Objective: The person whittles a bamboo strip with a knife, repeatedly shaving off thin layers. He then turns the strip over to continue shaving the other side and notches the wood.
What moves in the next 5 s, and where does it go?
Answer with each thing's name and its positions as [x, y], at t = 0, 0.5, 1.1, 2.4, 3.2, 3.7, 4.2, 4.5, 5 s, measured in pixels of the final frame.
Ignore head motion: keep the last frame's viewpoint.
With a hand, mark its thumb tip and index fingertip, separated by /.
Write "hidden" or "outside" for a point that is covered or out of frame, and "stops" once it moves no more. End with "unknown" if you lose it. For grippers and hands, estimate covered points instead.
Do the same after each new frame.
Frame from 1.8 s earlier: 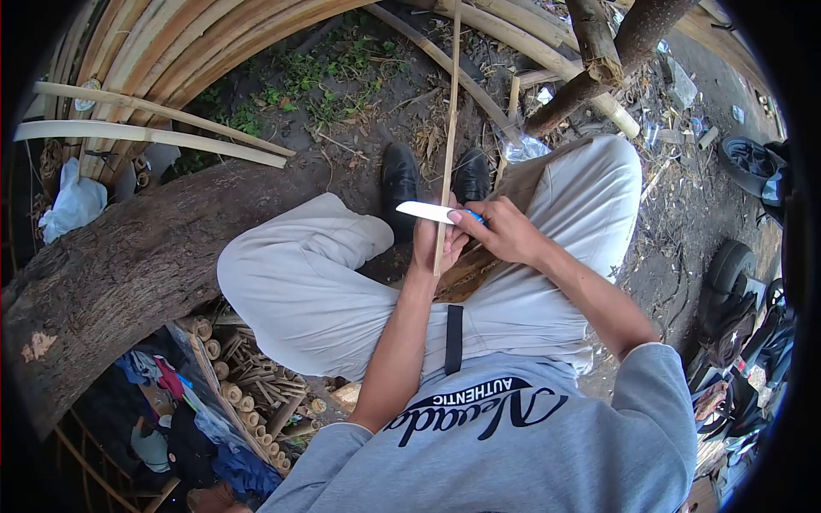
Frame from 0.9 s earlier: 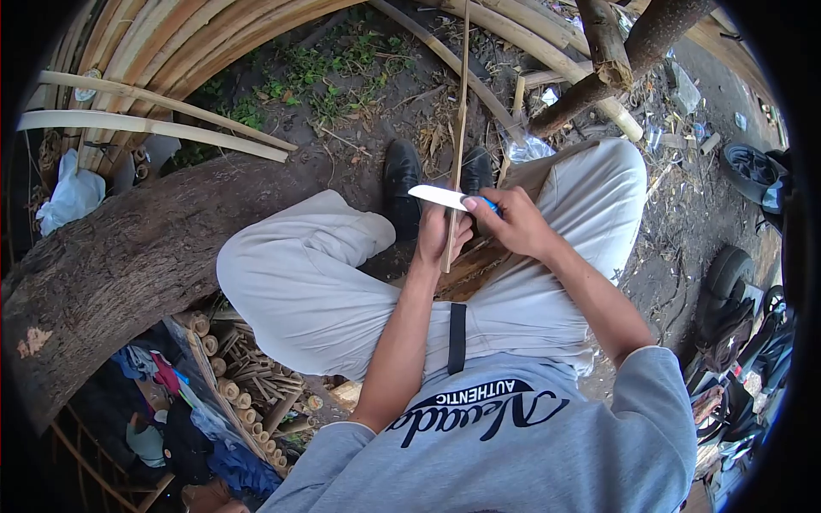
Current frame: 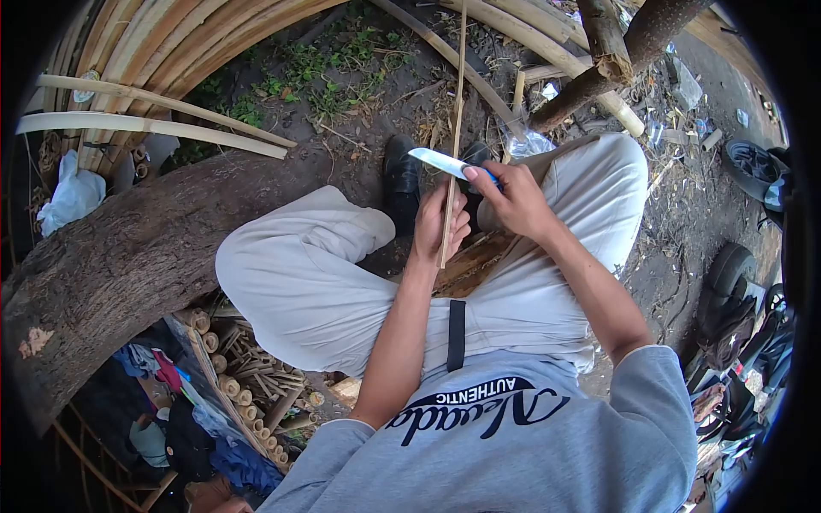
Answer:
knife with blue handle: [458, 168] [445, 200] [460, 189] [440, 240] [430, 243] [445, 174] [437, 226] [436, 223] [450, 179]
right hand: [467, 178]/[477, 187] [462, 198]/[475, 211] [465, 209]/[473, 219] [456, 247]/[478, 234] [449, 255]/[469, 240] [459, 185]/[484, 177] [454, 236]/[473, 219] [452, 233]/[468, 214] [464, 191]/[488, 185]

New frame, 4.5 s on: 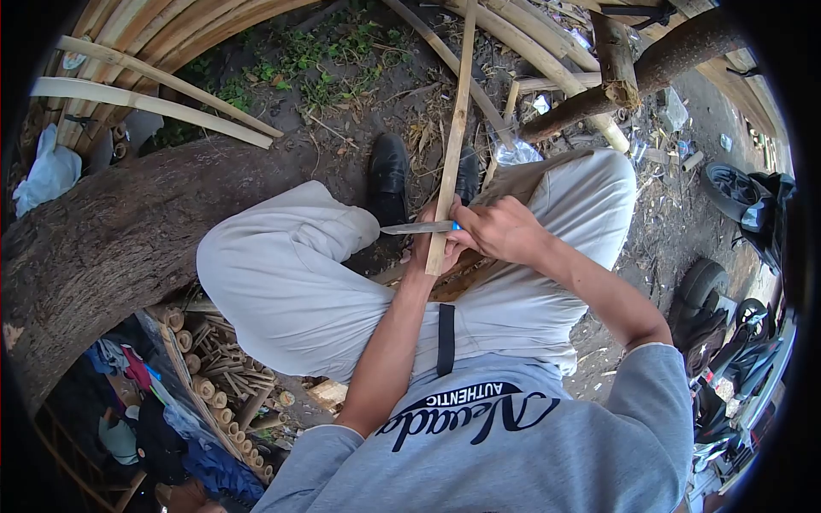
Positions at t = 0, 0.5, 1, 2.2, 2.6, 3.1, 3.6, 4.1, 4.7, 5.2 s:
long bamboo strip: [458, 131] [458, 130] [459, 126] [455, 129] [462, 131] [452, 130] [449, 133] [446, 132] [442, 135] [440, 128]
knife with blue handle: [436, 227] [453, 183] [470, 139] [437, 268] [478, 196] [477, 147] [446, 205] [460, 204] [479, 150] [465, 168]
left hand: [435, 196]/[450, 207] [445, 197]/[450, 217] [446, 202]/[451, 221] [444, 192]/[455, 205] [447, 185]/[466, 209] [443, 194]/[455, 208] [424, 215]/[458, 235] [430, 219]/[459, 242] [435, 227]/[458, 245] [429, 219]/[450, 237]
right hand: [453, 238]/[468, 219] [467, 197]/[490, 192] [479, 151]/[499, 152] [454, 281]/[474, 267] [487, 213]/[501, 220] [487, 160]/[484, 180] [460, 216]/[476, 222] [472, 219]/[486, 219] [478, 182]/[500, 180] [475, 176]/[492, 181]

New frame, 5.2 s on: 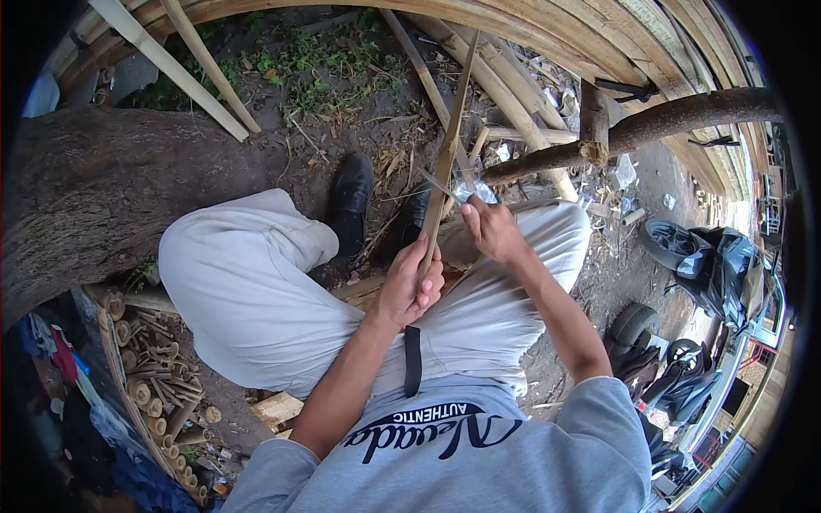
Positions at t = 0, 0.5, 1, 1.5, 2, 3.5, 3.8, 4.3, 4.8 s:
long bamboo strip: [448, 154] [456, 157] [447, 154] [445, 152] [448, 150] [447, 184] stops
knife with blue handle: [453, 195] [463, 174] [460, 181] [425, 238] [470, 179] [470, 179] [429, 230] [432, 222] [467, 172]
right hand: [463, 204]/[473, 211] [461, 186]/[475, 191] [467, 193]/[483, 201] [433, 244]/[458, 247] [482, 191]/[496, 207] [480, 188]/[496, 201] [441, 234]/[461, 233] [445, 232]/[463, 237] [476, 181]/[486, 194]

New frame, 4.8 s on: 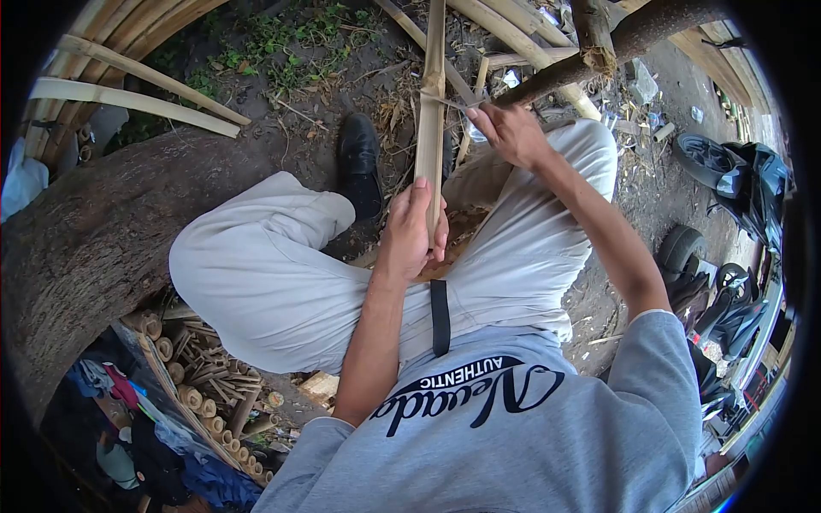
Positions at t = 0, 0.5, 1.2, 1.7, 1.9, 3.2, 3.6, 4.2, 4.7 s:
long bamboo strip: [431, 124] [432, 121] [423, 115] [427, 116] [427, 119] [431, 113] [428, 114] [425, 114] [416, 109]
knife with blue handle: [459, 106] [444, 117] [443, 103] [421, 208] [425, 212] [433, 137] [433, 184] [438, 165] [462, 85]
right hand: [470, 113]/[489, 125] [453, 123]/[473, 128] [452, 116]/[468, 128] [435, 218]/[464, 213] [438, 222]/[464, 212] [447, 146]/[471, 147] [445, 191]/[464, 176] [448, 175]/[470, 171] [467, 88]/[475, 109]

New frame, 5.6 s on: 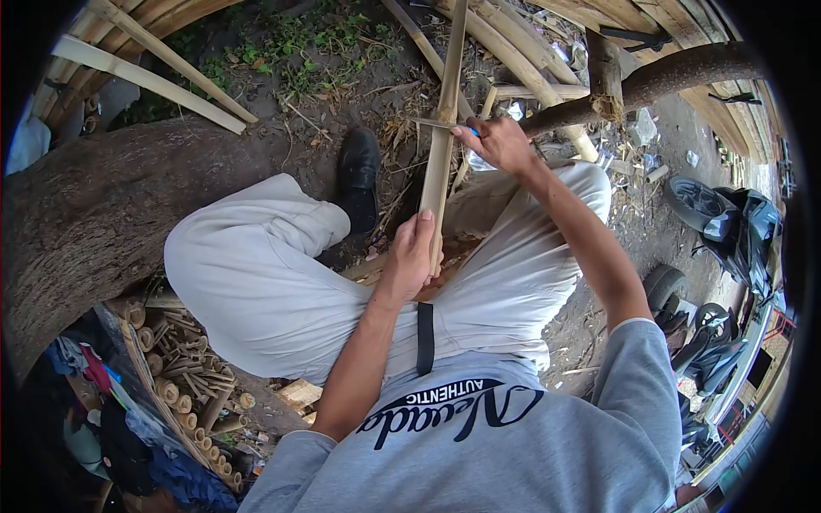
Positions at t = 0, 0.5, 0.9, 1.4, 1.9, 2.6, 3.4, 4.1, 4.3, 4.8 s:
knife with blue handle: [452, 126] [454, 134] [457, 88] [451, 145] [442, 211] [471, 125] [450, 260] [450, 277] [455, 254] [451, 230]
left hand: [427, 208]/[435, 237] [425, 210]/[436, 237] [430, 211]/[439, 239] [418, 201]/[432, 231] [425, 208]/[445, 231] [426, 204]/[439, 234] [425, 210]/[441, 221] [431, 208]/[448, 227] [435, 213]/[457, 202] [434, 216]/[453, 195]
right hand: [457, 136]/[482, 138] [463, 132]/[480, 132] [469, 103]/[487, 109] [457, 148]/[470, 151] [450, 222]/[470, 223] [479, 140]/[491, 150] [450, 268]/[474, 265] [448, 283]/[476, 278] [451, 262]/[476, 257] [450, 241]/[474, 242]

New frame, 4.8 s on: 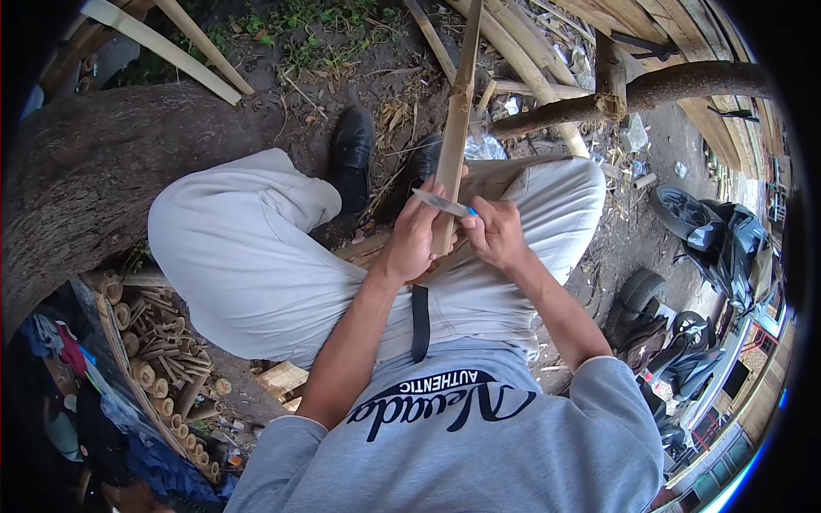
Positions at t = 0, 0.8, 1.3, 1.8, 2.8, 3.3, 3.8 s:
knife with blue handle: [455, 209] [468, 166] [450, 199] [460, 254] [473, 177] [463, 239] [470, 93]
left hand: [441, 192]/[459, 174] [443, 187]/[459, 174] [449, 210]/[455, 182] [451, 207]/[452, 178] [439, 200]/[447, 184] [445, 224]/[444, 183] [438, 183]/[457, 176]
right hand: [455, 219]/[477, 223] [471, 175]/[488, 187] [463, 202]/[479, 213] [464, 260]/[492, 264] [484, 182]/[498, 200] [466, 240]/[493, 240] [481, 103]/[495, 117]

